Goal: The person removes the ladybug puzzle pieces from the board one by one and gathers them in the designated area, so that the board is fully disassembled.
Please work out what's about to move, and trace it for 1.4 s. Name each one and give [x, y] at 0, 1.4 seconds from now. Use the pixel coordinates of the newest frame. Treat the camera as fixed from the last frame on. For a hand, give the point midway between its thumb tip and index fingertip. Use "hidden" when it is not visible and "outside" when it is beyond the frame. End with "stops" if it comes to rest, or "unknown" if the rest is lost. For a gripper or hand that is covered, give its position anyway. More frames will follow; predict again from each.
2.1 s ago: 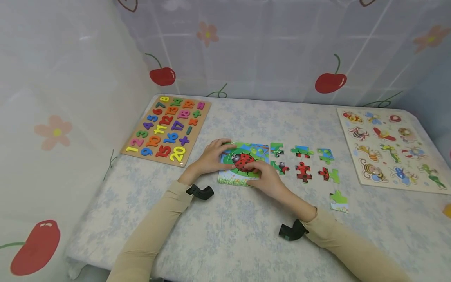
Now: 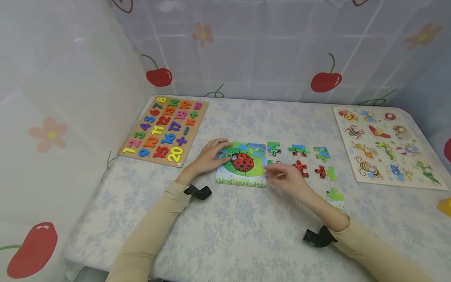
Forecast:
right hand: [268, 174] [232, 168]

